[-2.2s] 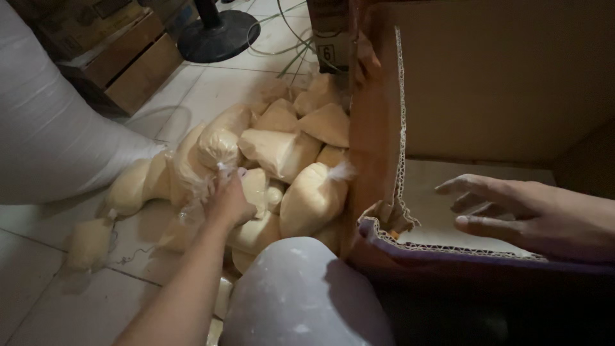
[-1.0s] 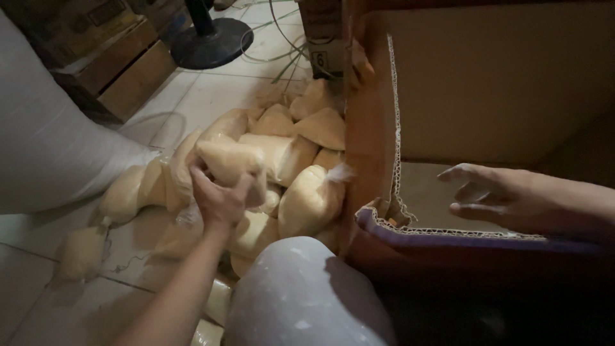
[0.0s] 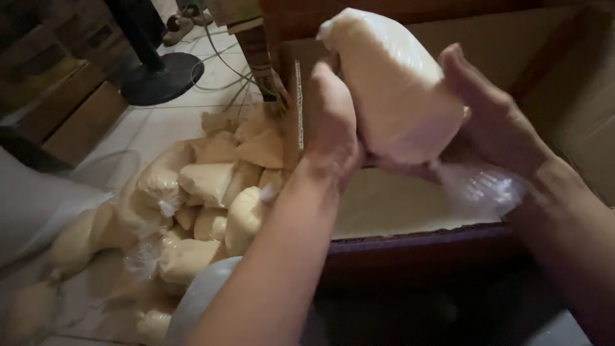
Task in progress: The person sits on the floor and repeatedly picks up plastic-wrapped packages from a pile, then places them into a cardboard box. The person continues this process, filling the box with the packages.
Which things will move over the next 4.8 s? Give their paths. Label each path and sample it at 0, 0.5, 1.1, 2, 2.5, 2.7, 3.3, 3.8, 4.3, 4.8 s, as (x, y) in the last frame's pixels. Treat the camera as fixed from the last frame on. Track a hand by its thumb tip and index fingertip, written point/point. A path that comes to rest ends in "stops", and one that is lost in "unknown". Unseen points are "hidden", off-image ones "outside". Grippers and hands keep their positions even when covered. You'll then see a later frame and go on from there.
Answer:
knotted plastic bag of pale yellow powder: (394, 88) (398, 73) (378, 85) (389, 102) (400, 97) (417, 86) (394, 114) (356, 190) (348, 228) (331, 279)
left hand: (321, 43)/(374, 36) (456, 103)/(405, 98) (419, 85)/(387, 85) (389, 60)/(388, 66) (372, 62)/(364, 59) (310, 68)/(312, 46) (292, 64)/(306, 59) (327, 98)/(341, 74) (314, 101)/(336, 79) (300, 97)/(334, 85)
right hand: (457, 55)/(387, 77) (387, 134)/(425, 80) (405, 124)/(415, 74) (401, 124)/(370, 129) (437, 91)/(392, 92) (449, 76)/(409, 79) (404, 116)/(419, 117) (349, 191)/(366, 183) (342, 221)/(344, 208) (321, 243)/(327, 231)

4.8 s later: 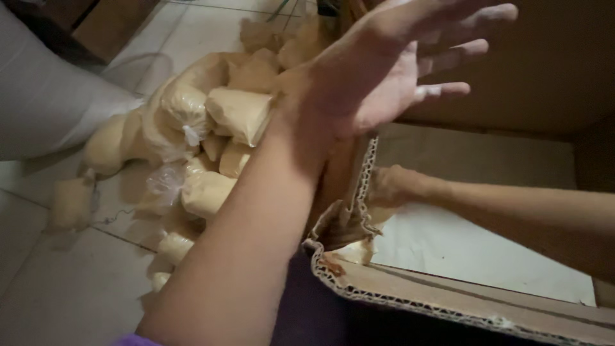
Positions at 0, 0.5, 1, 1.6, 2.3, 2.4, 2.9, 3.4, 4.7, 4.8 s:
knotted plastic bag of pale yellow powder: (365, 235) (357, 235) (354, 230) (352, 237) (350, 241) (350, 240) (362, 220) stops
left hand: (450, 1)/outside outside (439, 1)/outside (435, 9)/(483, 0) (442, 13)/outside (455, 18)/outside (462, 25)/(488, 2) (504, 25)/outside (505, 95)/(496, 46) (501, 123)/(500, 71)
right hand: (364, 197)/(371, 184) (357, 208)/(371, 176) (352, 203)/(360, 198) (362, 199)/(353, 206) (361, 201)/(363, 221) (356, 193)/(347, 200) (361, 194)/(359, 193) (392, 179)/(382, 161) (492, 242)/(468, 178) (490, 240)/(467, 177)

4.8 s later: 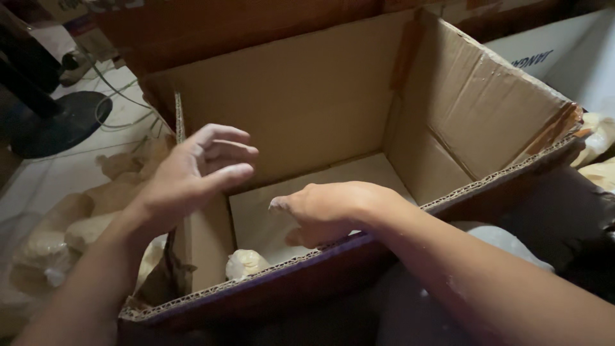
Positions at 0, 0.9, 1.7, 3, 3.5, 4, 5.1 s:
knotted plastic bag of pale yellow powder: (154, 258) (154, 258) (154, 258) (154, 258) (183, 265) (165, 275) (87, 262)
left hand: (248, 171)/(246, 142) (257, 203)/(246, 175) (229, 149)/(230, 132) (193, 244)/(195, 222) (206, 233)/(196, 216) (193, 241)/(185, 221) (105, 220)/(74, 220)
right hand: (294, 245)/(276, 210) (298, 237)/(286, 202) (323, 220)/(304, 190) (341, 192)/(328, 179) (346, 194)/(329, 177) (347, 197)/(324, 173) (309, 201)/(294, 173)

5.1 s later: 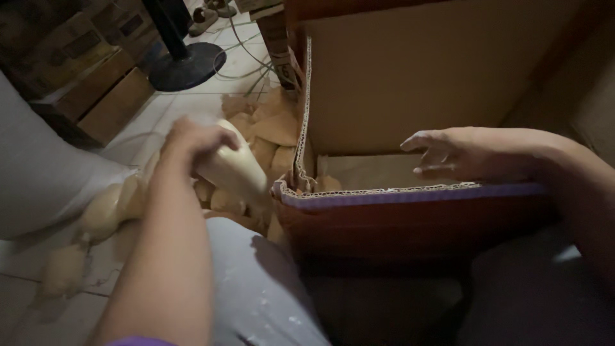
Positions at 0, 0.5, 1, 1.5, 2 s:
knotted plastic bag of pale yellow powder: (234, 168) (190, 105) (370, 36) (469, 54) (500, 78)
left hand: (235, 145)/(210, 139) (148, 81)/(150, 78) (281, 37)/(288, 20) (472, 105)/(397, 23) (470, 74)/(411, 59)
right hand: (423, 175)/(409, 146) (407, 151)/(404, 120) (493, 53)/(424, 37) outside/(458, 5) (544, 25)/(475, 28)

